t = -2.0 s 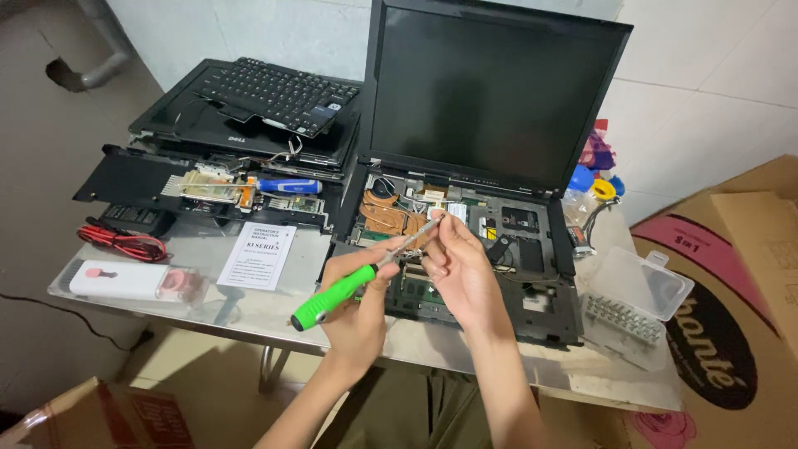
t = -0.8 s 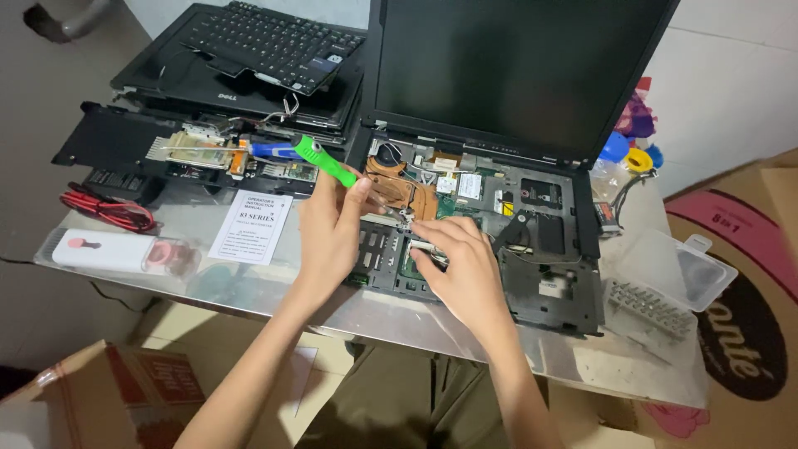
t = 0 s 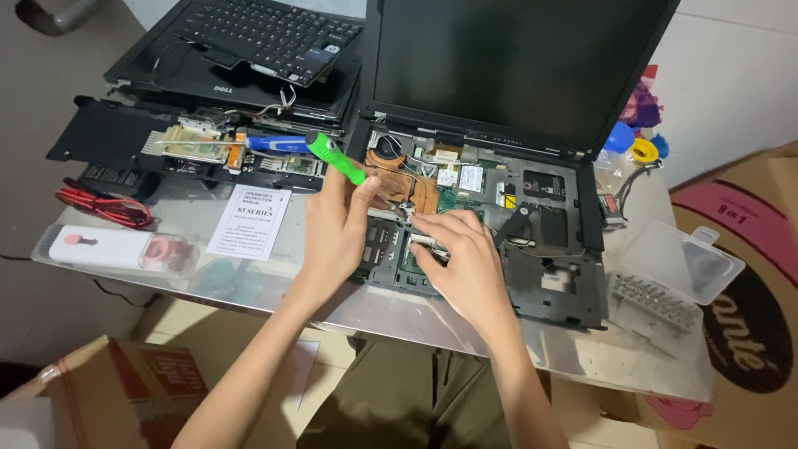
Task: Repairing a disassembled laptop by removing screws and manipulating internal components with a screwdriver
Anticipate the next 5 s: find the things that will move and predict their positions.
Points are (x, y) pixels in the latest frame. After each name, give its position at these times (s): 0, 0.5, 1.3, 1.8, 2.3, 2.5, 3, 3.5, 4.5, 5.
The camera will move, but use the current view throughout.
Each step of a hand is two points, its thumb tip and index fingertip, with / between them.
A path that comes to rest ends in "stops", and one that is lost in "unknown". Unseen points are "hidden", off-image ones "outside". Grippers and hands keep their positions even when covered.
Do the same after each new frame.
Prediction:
green-handled screwdriver: (357, 177) (366, 184) (370, 213) (372, 224) (372, 224) (374, 203) (392, 169) (390, 168) (388, 156) (392, 152)
left hand: (373, 179)/(371, 177) (386, 193)/(375, 186) (390, 217)/(387, 213) (396, 222)/(393, 221) (395, 222)/(392, 221) (393, 212)/(380, 213) (400, 188)/(397, 180) (400, 189)/(399, 177) (401, 173)/(401, 168) (408, 167)/(405, 170)
right hand: (417, 250)/(410, 222) (416, 249)/(410, 219) (416, 249)/(415, 223) (416, 251)/(415, 224) (415, 248)/(413, 224) (416, 246)/(412, 226) (415, 240)/(411, 225) (412, 223)/(411, 220) (419, 218)/(422, 222) (420, 218)/(420, 218)

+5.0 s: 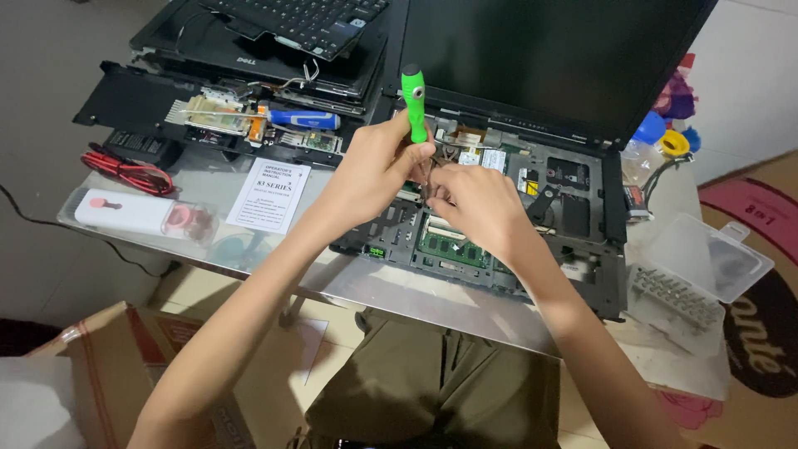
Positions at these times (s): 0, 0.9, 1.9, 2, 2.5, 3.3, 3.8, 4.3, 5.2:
green-handled screwdriver: (418, 131) (421, 130) (429, 132) (427, 136) (430, 136) (433, 136) (432, 139) (414, 130) (406, 128)
left hand: (433, 147)/(431, 150) (435, 148)/(432, 152) (442, 113)/(455, 55) (449, 106)/(451, 64) (443, 72)/(445, 49) (453, 106)/(465, 81) (447, 109)/(462, 84) (420, 89)/(428, 62) (405, 83)/(412, 60)

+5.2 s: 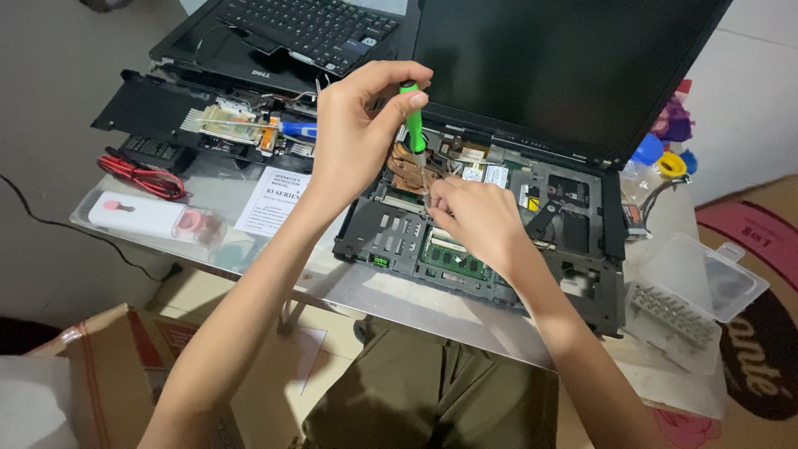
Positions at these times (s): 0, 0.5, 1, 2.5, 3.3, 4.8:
green-handled screwdriver: (418, 141) (414, 137) (405, 137) (394, 137) (421, 140) (418, 152)
left hand: (418, 99)/(425, 77) (416, 96)/(421, 74) (401, 94)/(404, 73) (380, 92)/(383, 71) (429, 111)/(421, 119) (426, 128)/(413, 135)

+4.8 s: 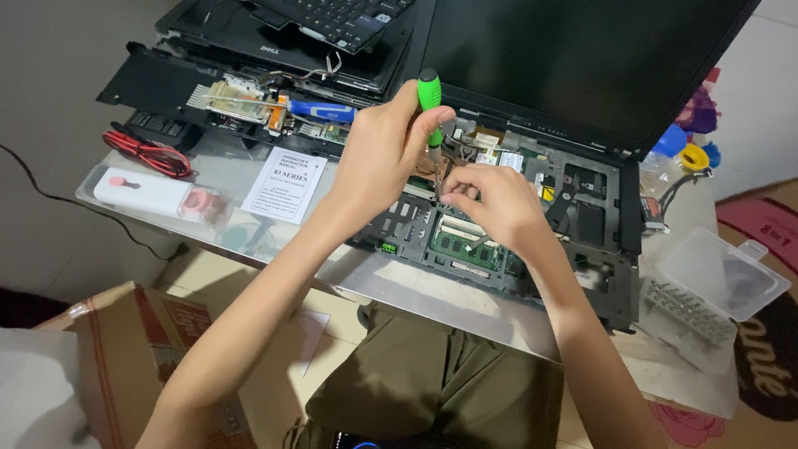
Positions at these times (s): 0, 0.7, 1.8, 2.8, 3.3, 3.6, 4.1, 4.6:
green-handled screwdriver: (434, 136) (432, 136) (434, 135) (443, 132) (444, 132) (450, 131) stops
left hand: (444, 111)/(429, 118) (441, 112)/(427, 119) (444, 109)/(425, 118) (457, 103)/(460, 70) (456, 98)/(464, 65) (461, 95)/(472, 60) (480, 98)/(463, 77) (487, 103)/(487, 67)

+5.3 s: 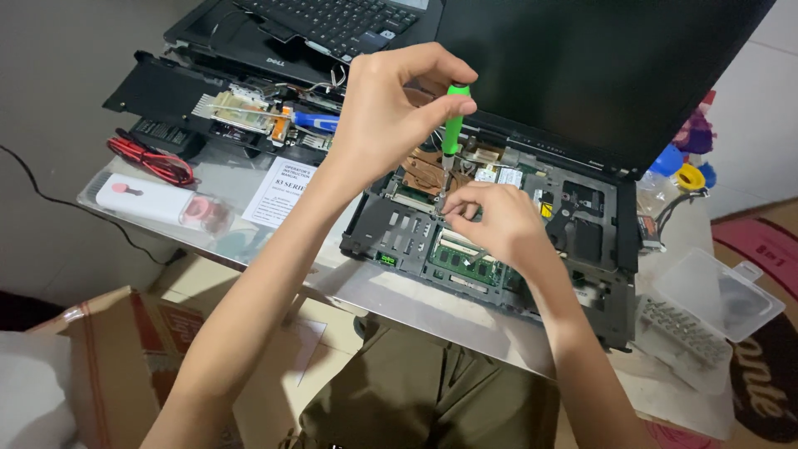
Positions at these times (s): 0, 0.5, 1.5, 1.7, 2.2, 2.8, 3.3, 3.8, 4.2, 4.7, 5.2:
green-handled screwdriver: (450, 145) (449, 148) (463, 145) (466, 147) (460, 153) (461, 147) (465, 155) (462, 158) (456, 150) (460, 156) (398, 124)
left hand: (467, 108)/(469, 83) (474, 118)/(467, 96) (496, 124)/(490, 96) (486, 125)/(495, 110) (449, 125)/(494, 113) (468, 126)/(478, 110) (460, 137)/(504, 118) (476, 136)/(490, 137) (458, 125)/(482, 126) (459, 123)/(492, 123) (410, 99)/(405, 102)
right hand: (457, 223)/(450, 217) (459, 223)/(449, 216) (451, 156)/(454, 136) (446, 159)/(461, 132) (463, 153)/(450, 127) (457, 162)/(465, 142) (453, 175)/(452, 146) (439, 176)/(457, 144) (457, 168)/(443, 146) (448, 179)/(457, 145) (462, 196)/(459, 187)

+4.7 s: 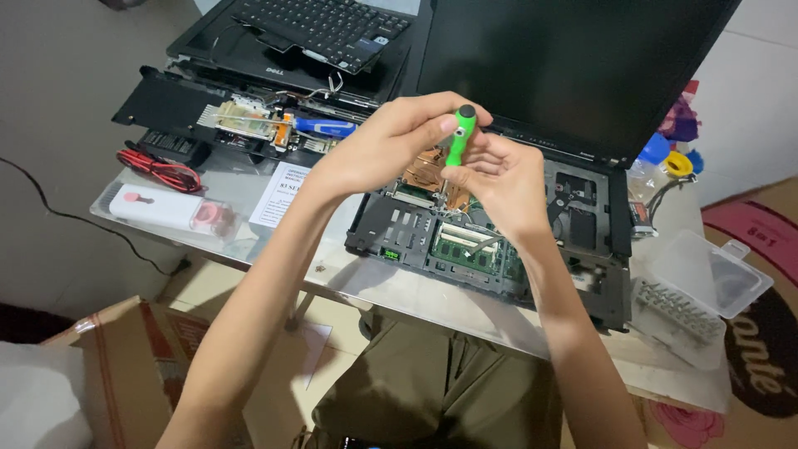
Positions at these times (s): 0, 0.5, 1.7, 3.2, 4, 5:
green-handled screwdriver: (454, 156) (394, 127) (167, 168) (222, 190) (247, 187) (350, 133)
left hand: (451, 124)/(482, 122) (404, 103)/(400, 106) (72, 151)/(129, 153) (135, 187)/(185, 172) (158, 191)/(216, 172) (308, 100)/(341, 118)
right hand: (444, 179)/(451, 146) (458, 195)/(454, 187) (324, 172)/(328, 178) (376, 162)/(379, 163) (399, 165)/(393, 165) (446, 201)/(434, 195)

